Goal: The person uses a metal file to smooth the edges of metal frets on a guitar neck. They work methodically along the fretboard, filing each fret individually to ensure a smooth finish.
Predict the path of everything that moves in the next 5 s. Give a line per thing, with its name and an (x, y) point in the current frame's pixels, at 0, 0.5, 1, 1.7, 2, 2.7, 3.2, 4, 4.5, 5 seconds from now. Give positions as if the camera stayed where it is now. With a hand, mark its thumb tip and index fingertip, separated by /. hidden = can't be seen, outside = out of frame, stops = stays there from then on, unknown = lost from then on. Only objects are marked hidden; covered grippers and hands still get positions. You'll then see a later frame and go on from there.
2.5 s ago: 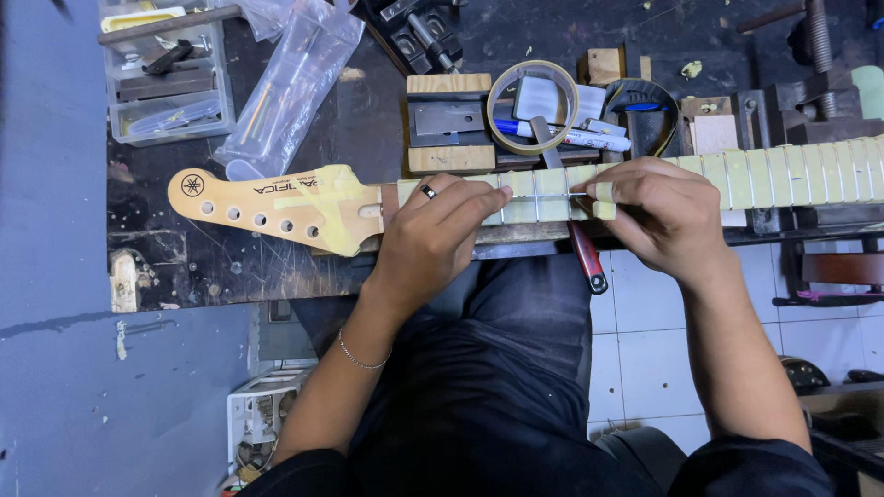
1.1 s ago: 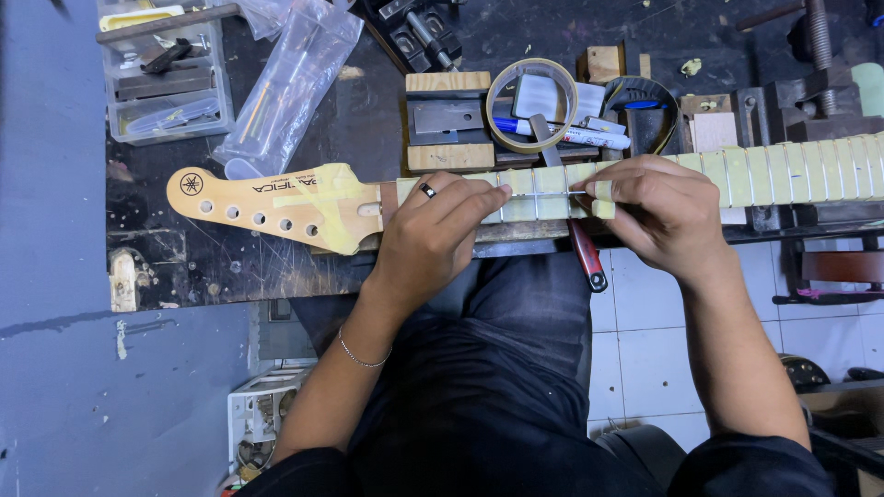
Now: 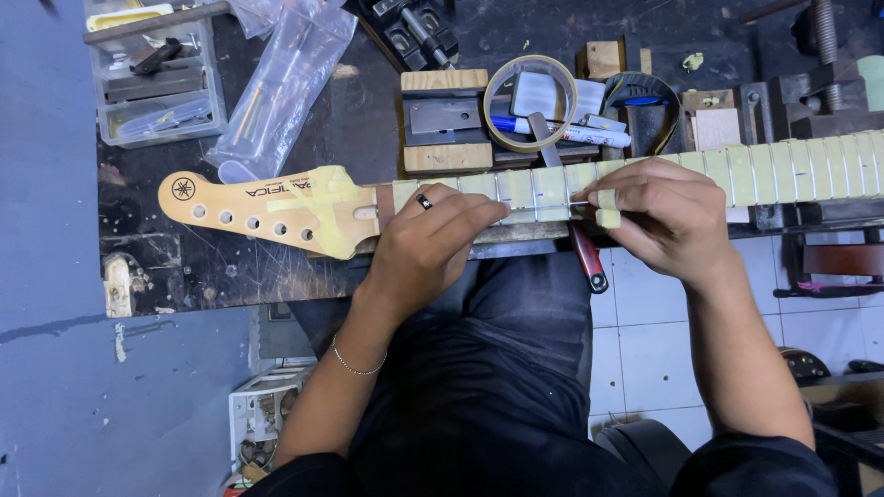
flat metal fret rocker plate: (544, 206) (544, 206) (545, 215) (544, 216) (544, 215) (574, 160) (576, 161) (576, 161) (575, 161) (579, 169)
left hand: (467, 216)/(505, 204) (479, 215)/(504, 211) (474, 220)/(503, 216) (479, 222)/(501, 222) (478, 219)/(501, 220) (505, 180)/(537, 161) (513, 170)/(535, 165) (507, 173)/(533, 166) (509, 173)/(534, 168) (510, 177)/(536, 174)
right hand: (599, 214)/(604, 205) (595, 218)/(602, 206) (596, 223)/(609, 213) (594, 224)/(608, 216) (597, 226)/(607, 215) (623, 165)/(629, 149) (622, 164)/(636, 159) (623, 163)/(634, 157) (625, 164)/(633, 158) (625, 171)/(640, 166)

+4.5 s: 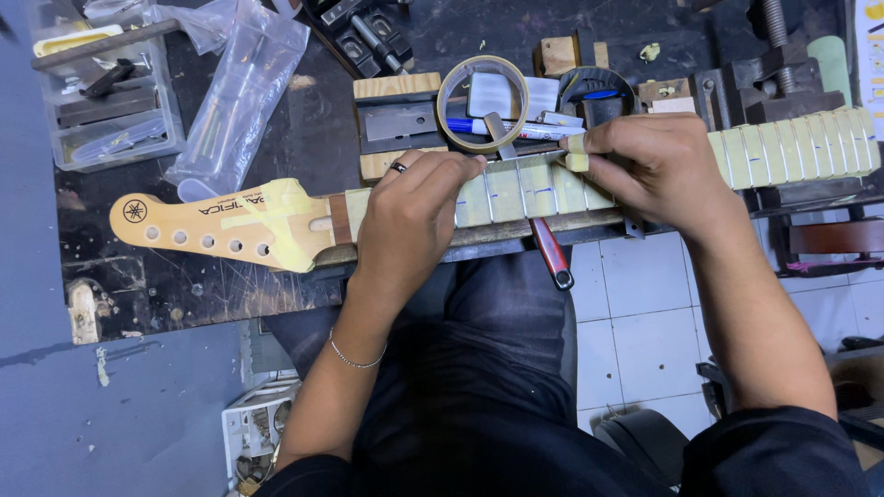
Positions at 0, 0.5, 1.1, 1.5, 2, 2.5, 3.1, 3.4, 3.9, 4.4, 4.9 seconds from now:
flat metal fret rocker plate: (525, 159) (528, 167) (530, 176) (530, 180) (531, 189) (531, 203) (531, 206) stops
left hand: (458, 175)/(481, 169) (459, 179)/(483, 174) (459, 187)/(488, 181) (458, 195)/(486, 185) (465, 205)/(492, 194) (465, 212)/(488, 207) (458, 214)/(486, 211) (465, 218)/(489, 218) stops
right hand: (577, 159)/(585, 153) (576, 166)/(591, 160) (582, 179)/(599, 174) (580, 183)/(596, 179) (586, 195)/(592, 185) (588, 207)/(589, 197) (587, 212)/(588, 201) stops

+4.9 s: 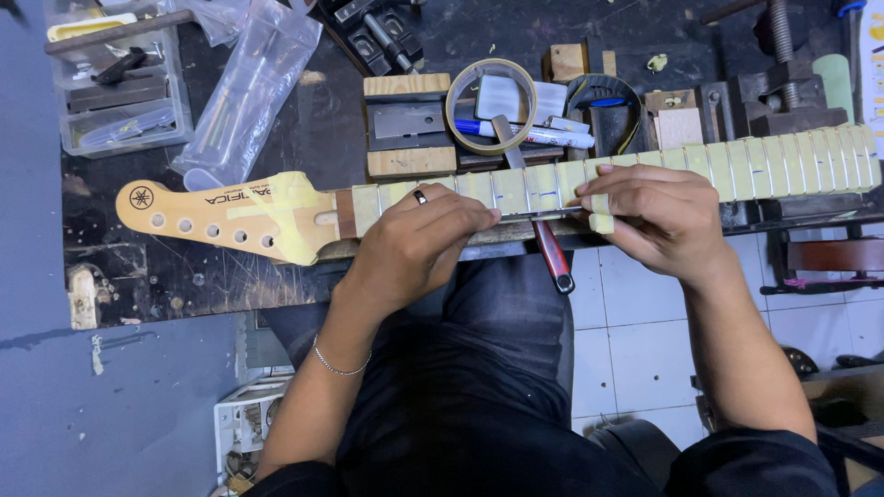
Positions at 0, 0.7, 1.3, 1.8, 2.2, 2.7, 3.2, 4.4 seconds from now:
flat metal fret rocker plate: (537, 214) (538, 215) (569, 160) stops
left hand: (472, 221)/(494, 218) (485, 225)/(495, 221) (512, 172)/(526, 165) stops
right hand: (593, 221)/(596, 210) (593, 223)/(596, 212) (614, 161)/(640, 154) (615, 159)/(642, 158) stops

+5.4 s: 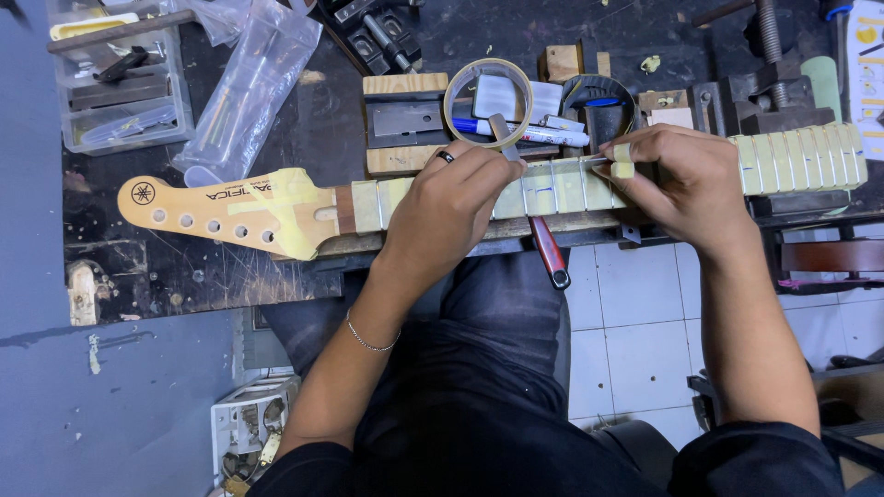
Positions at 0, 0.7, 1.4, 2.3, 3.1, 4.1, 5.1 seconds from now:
flat metal fret rocker plate: (562, 166) (565, 173) (566, 174) (567, 185) (568, 184) (569, 200) (569, 202)
left hand: (507, 174)/(517, 175) (507, 185)/(517, 185) (510, 184)/(520, 185) (508, 196)/(520, 195) (503, 195)/(522, 196) (508, 206)/(520, 204) (503, 212)/(515, 214)
right hand: (608, 166)/(625, 164) (612, 175)/(632, 176) (611, 176)/(628, 174) (614, 193)/(631, 186) (614, 193)/(624, 184) (617, 204)/(627, 198) (615, 209)/(630, 204)

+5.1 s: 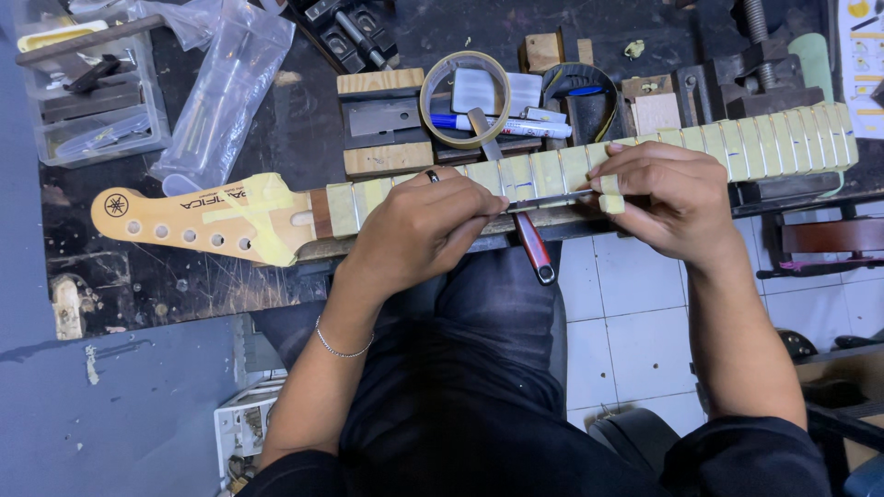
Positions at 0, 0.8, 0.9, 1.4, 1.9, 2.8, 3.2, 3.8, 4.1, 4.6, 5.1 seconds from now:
flat metal fret rocker plate: (548, 199) (547, 183) (544, 176) (543, 173) (543, 173) (545, 169) (435, 98) hidden hidden hidden hidden
red-handled metal file: (519, 213) (519, 213) (519, 213) (519, 213) (519, 213) (519, 213) (519, 213) (532, 233) (569, 338) (550, 283) (542, 268)
left hand: (481, 212)/(493, 213) (485, 204)/(500, 199) (485, 194)/(501, 188) (485, 186)/(496, 183) (487, 185)/(492, 196) (486, 183)/(495, 188) (384, 45)/(396, 30) (500, 233)/(527, 170) (488, 226)/(522, 183) stops
right hand: (596, 204)/(612, 197) (595, 192)/(604, 183) (597, 175)/(605, 172) (593, 169)/(602, 165) (581, 161)/(596, 165) (579, 165)/(600, 155) (626, 168)/(639, 129) (538, 274)/(544, 243) (565, 401)/(577, 360) (548, 363)/(564, 300) (540, 346)/(546, 279)

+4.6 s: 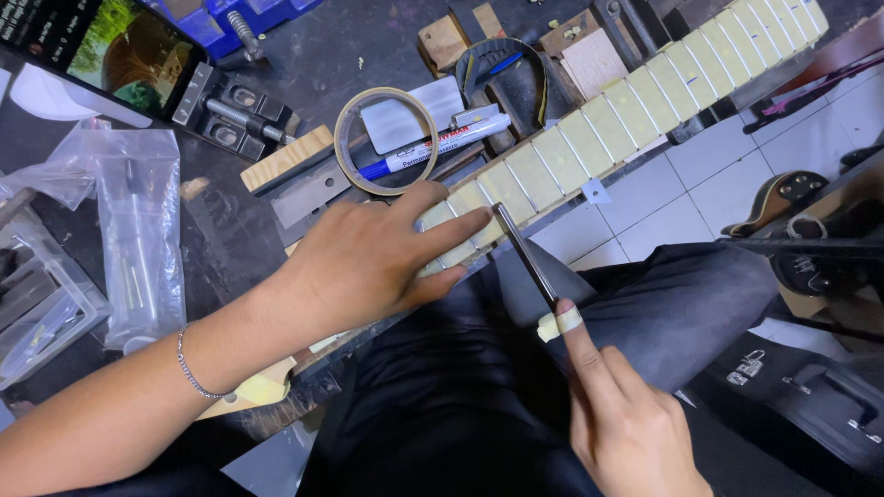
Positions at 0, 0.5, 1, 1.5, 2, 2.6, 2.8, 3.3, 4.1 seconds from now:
red-handled metal file: (550, 297) (536, 286) (532, 276) (535, 280) (542, 288) (537, 274) (548, 292) (556, 308) (550, 301)
right hand: (581, 374)/(572, 309) (566, 360)/(544, 296) (568, 356)/(548, 293) (570, 356)/(551, 299) (579, 366)/(554, 304) (565, 352)/(548, 292) (582, 367)/(559, 309) (592, 362)/(567, 307) (584, 363)/(560, 301)

